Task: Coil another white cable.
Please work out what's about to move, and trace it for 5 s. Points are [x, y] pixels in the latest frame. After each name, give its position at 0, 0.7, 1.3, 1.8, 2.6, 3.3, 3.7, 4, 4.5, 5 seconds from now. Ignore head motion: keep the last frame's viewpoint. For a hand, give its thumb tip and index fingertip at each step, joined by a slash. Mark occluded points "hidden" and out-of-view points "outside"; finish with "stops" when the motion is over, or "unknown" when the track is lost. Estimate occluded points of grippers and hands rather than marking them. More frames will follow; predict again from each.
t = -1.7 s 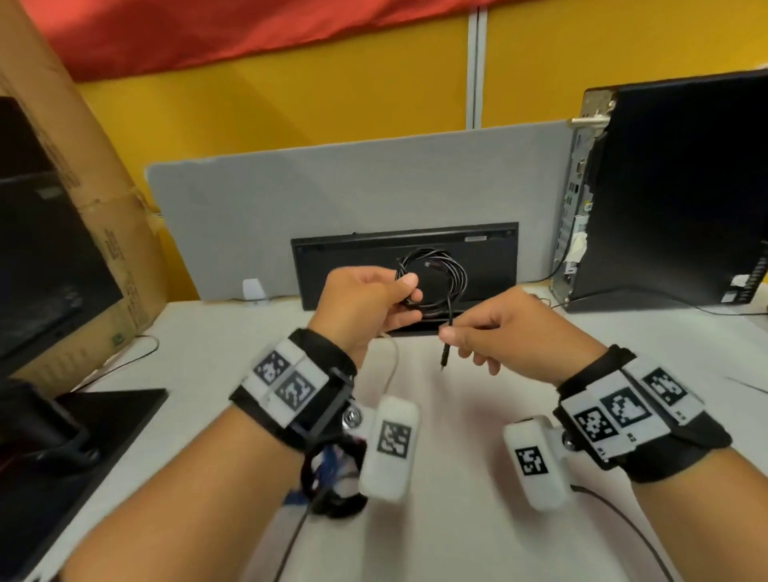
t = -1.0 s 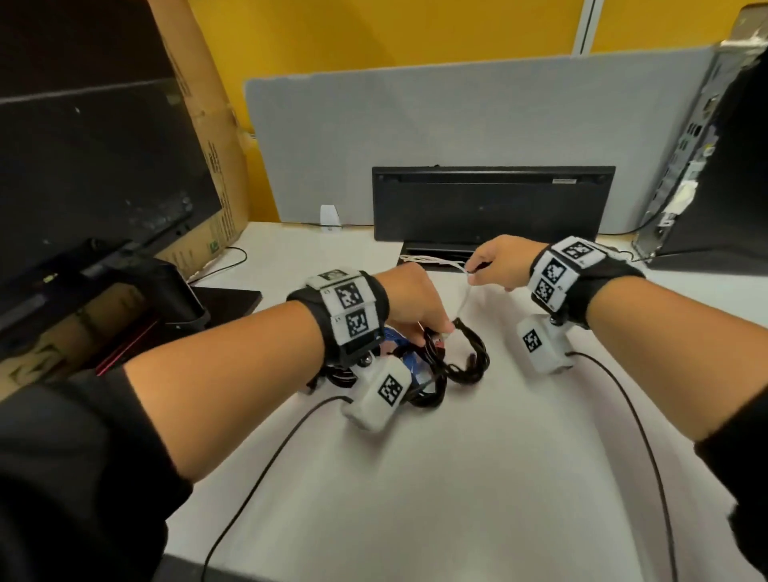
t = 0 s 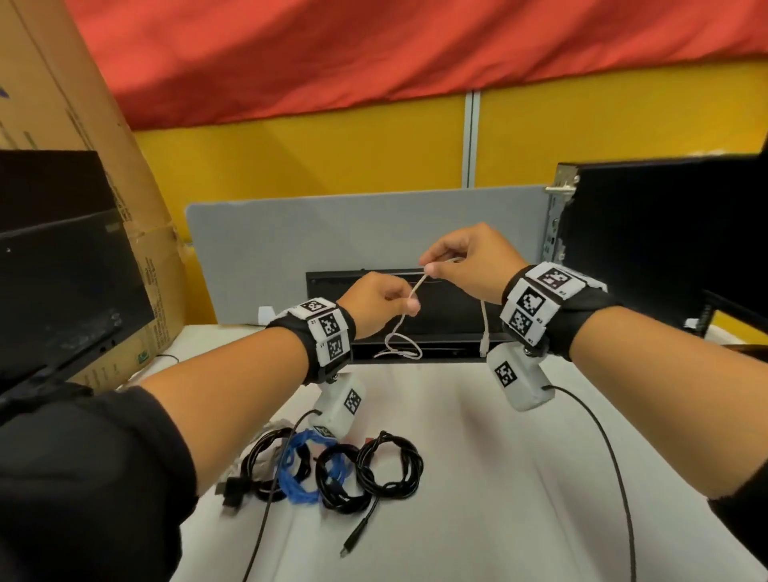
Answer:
white USB cable: [414, 300] [472, 266] [475, 296] [490, 289] [502, 273] [521, 303] [525, 293] [530, 286] [545, 284] [507, 304]
left hand: [418, 303]/[415, 311] [362, 276]/[360, 288] [485, 278]/[479, 287] [476, 296]/[489, 286] [467, 274]/[472, 286] [405, 282]/[410, 274] [506, 294]/[501, 288] [513, 292]/[510, 302] [455, 264]/[465, 266] [401, 242]/[413, 240]
right hand: [424, 266]/[419, 263] [631, 251]/[634, 269] [480, 268]/[471, 260] [505, 278]/[498, 274] [544, 245]/[532, 259] [577, 279]/[562, 289] [548, 257]/[539, 271] [565, 251]/[564, 286] [609, 314]/[610, 323] [636, 364]/[602, 403]

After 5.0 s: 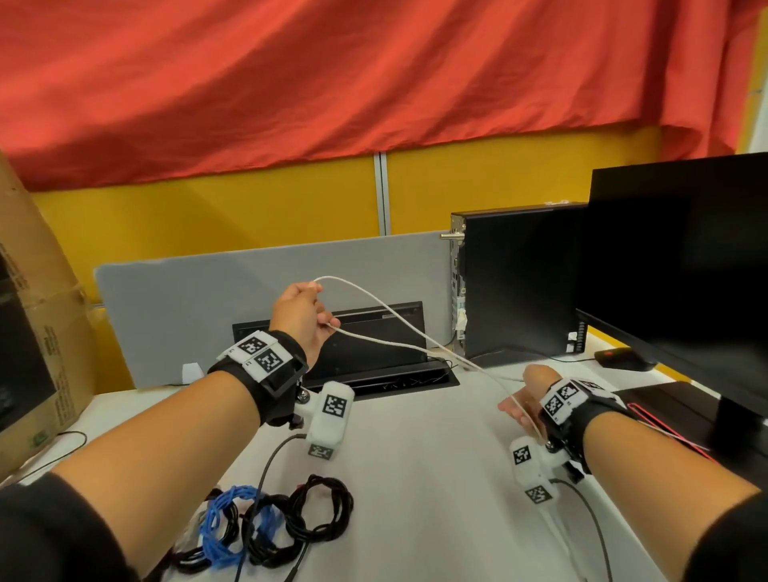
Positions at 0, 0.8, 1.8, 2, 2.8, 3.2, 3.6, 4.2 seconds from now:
white USB cable: [414, 338] [410, 285] [403, 323] [408, 327] [369, 366] [397, 375] [396, 379] [342, 340]
left hand: [315, 292]/[325, 289] [381, 284]/[382, 304] [377, 323]/[376, 344] [376, 337]/[377, 360] [375, 372]/[383, 329] [380, 396]/[420, 388] [391, 360]/[414, 368] [332, 314]/[330, 298]
right hand: [525, 377]/[504, 416] [440, 271]/[444, 282] [424, 312]/[425, 322] [439, 308]/[442, 319] [383, 393]/[394, 421] [410, 328]/[419, 353] [409, 342]/[407, 367] [368, 367]/[360, 381]

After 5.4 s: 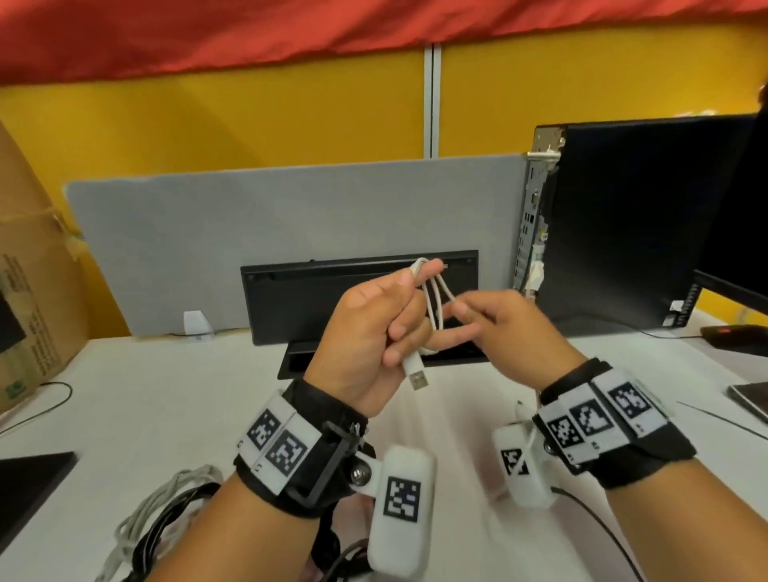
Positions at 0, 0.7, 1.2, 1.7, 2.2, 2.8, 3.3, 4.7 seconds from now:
white USB cable: [430, 310] [417, 314] [461, 303] [436, 305] [435, 317] [429, 336] [420, 330] [408, 316]
left hand: [417, 275]/[451, 278] [424, 301]/[442, 265] [448, 311]/[486, 311] [419, 270]/[460, 273] [419, 282]/[460, 292] [403, 295]/[420, 325] [386, 287]/[401, 320] [378, 279]/[397, 306]
right hand: [455, 304]/[436, 323] [432, 339]/[456, 368] [523, 228]/[479, 238] [457, 301]/[444, 296] [431, 325]/[428, 266] [413, 338]/[439, 308] [449, 293]/[415, 307] [437, 299]/[425, 289]

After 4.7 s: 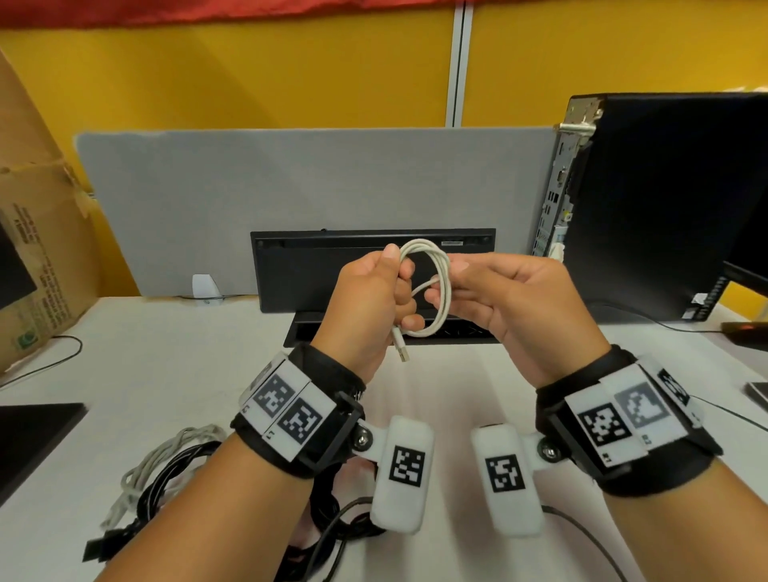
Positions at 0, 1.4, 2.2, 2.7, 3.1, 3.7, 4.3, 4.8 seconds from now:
white USB cable: [422, 288] [433, 283] [448, 335] [434, 328] [439, 307] [448, 306] [462, 316] [436, 317]
left hand: [393, 248]/[411, 276] [395, 246]/[419, 276] [436, 288]/[455, 305] [425, 285]/[443, 292] [421, 264]/[437, 269] [426, 263]/[446, 281] [432, 292]/[449, 300] [425, 273]/[436, 292]
right hand: [455, 271]/[442, 261] [480, 272]/[462, 277] [448, 292]/[444, 294] [463, 290]/[456, 293] [454, 287]/[440, 291] [431, 300]/[449, 273] [499, 219]/[465, 254] [506, 262]/[471, 245]

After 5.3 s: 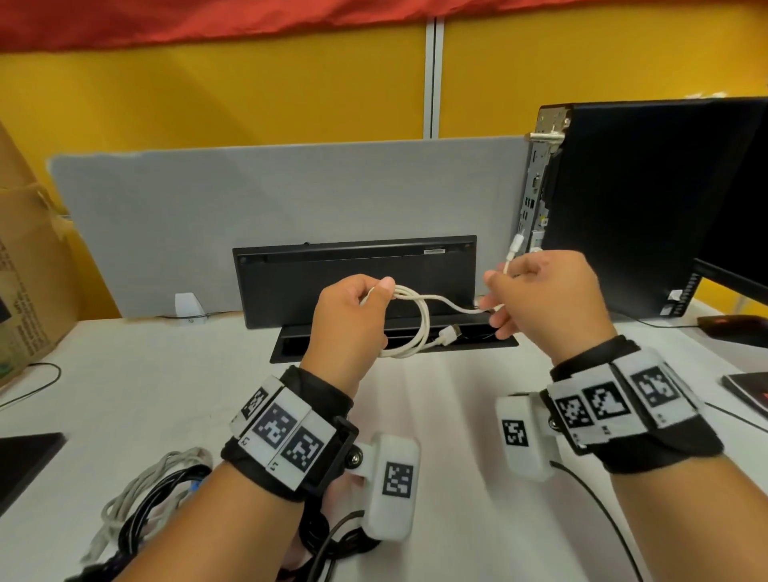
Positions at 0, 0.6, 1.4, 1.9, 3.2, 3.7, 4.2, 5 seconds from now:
white USB cable: [407, 320] [411, 319] [424, 321] [421, 312] [418, 306] [450, 336] [426, 329] [416, 317]
left hand: [384, 272]/[396, 294] [388, 272]/[398, 293] [405, 277]/[422, 301] [396, 272]/[418, 292] [382, 279]/[402, 290] [438, 307]/[437, 263] [418, 303]/[435, 306] [393, 280]/[413, 276]
right hand: [491, 274]/[490, 283] [440, 304]/[429, 301] [458, 279]/[448, 274] [430, 293]/[431, 249] [454, 278]/[451, 303] [453, 279]/[449, 290] [449, 288]/[441, 308] [426, 297]/[415, 297]

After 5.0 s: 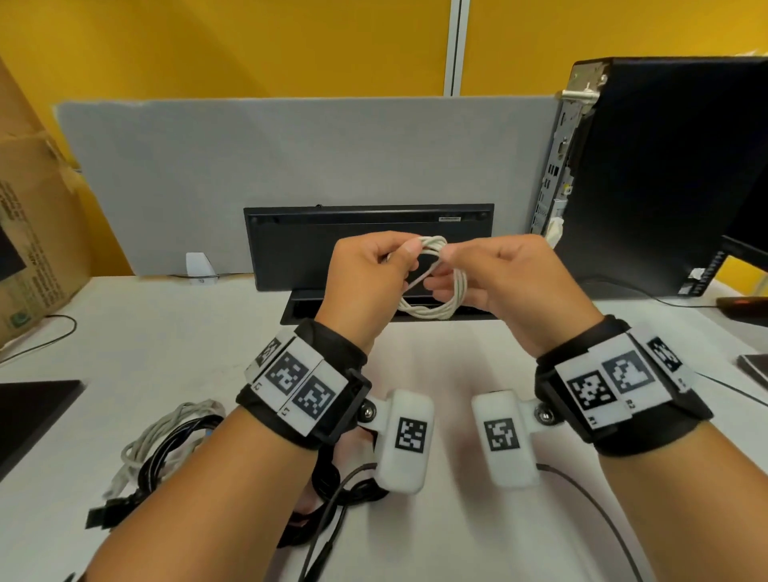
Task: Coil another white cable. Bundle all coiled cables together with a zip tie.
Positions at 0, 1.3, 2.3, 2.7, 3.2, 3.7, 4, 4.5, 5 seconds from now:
white USB cable: [432, 280] [438, 284] [501, 340] [504, 351] [502, 342] [474, 348] [449, 333] [419, 293] [415, 278]
black zip tie: [732, 389] [732, 389] [732, 389] [732, 389] [723, 372] [559, 307] [478, 303] [434, 253] [488, 223]
left hand: [410, 240]/[431, 237] [412, 257]/[439, 269] [488, 298]/[512, 300] [491, 309]/[517, 314] [492, 303]/[513, 305] [490, 283]/[500, 300] [470, 275]/[473, 289] [415, 228]/[427, 244] [395, 236]/[413, 254]
right hand: [444, 258]/[433, 259] [465, 254]/[460, 265] [767, 395]/outside outside [752, 383]/outside [549, 300]/[564, 312] [472, 302]/[478, 312] [446, 267]/[434, 243] [485, 222]/[478, 219]

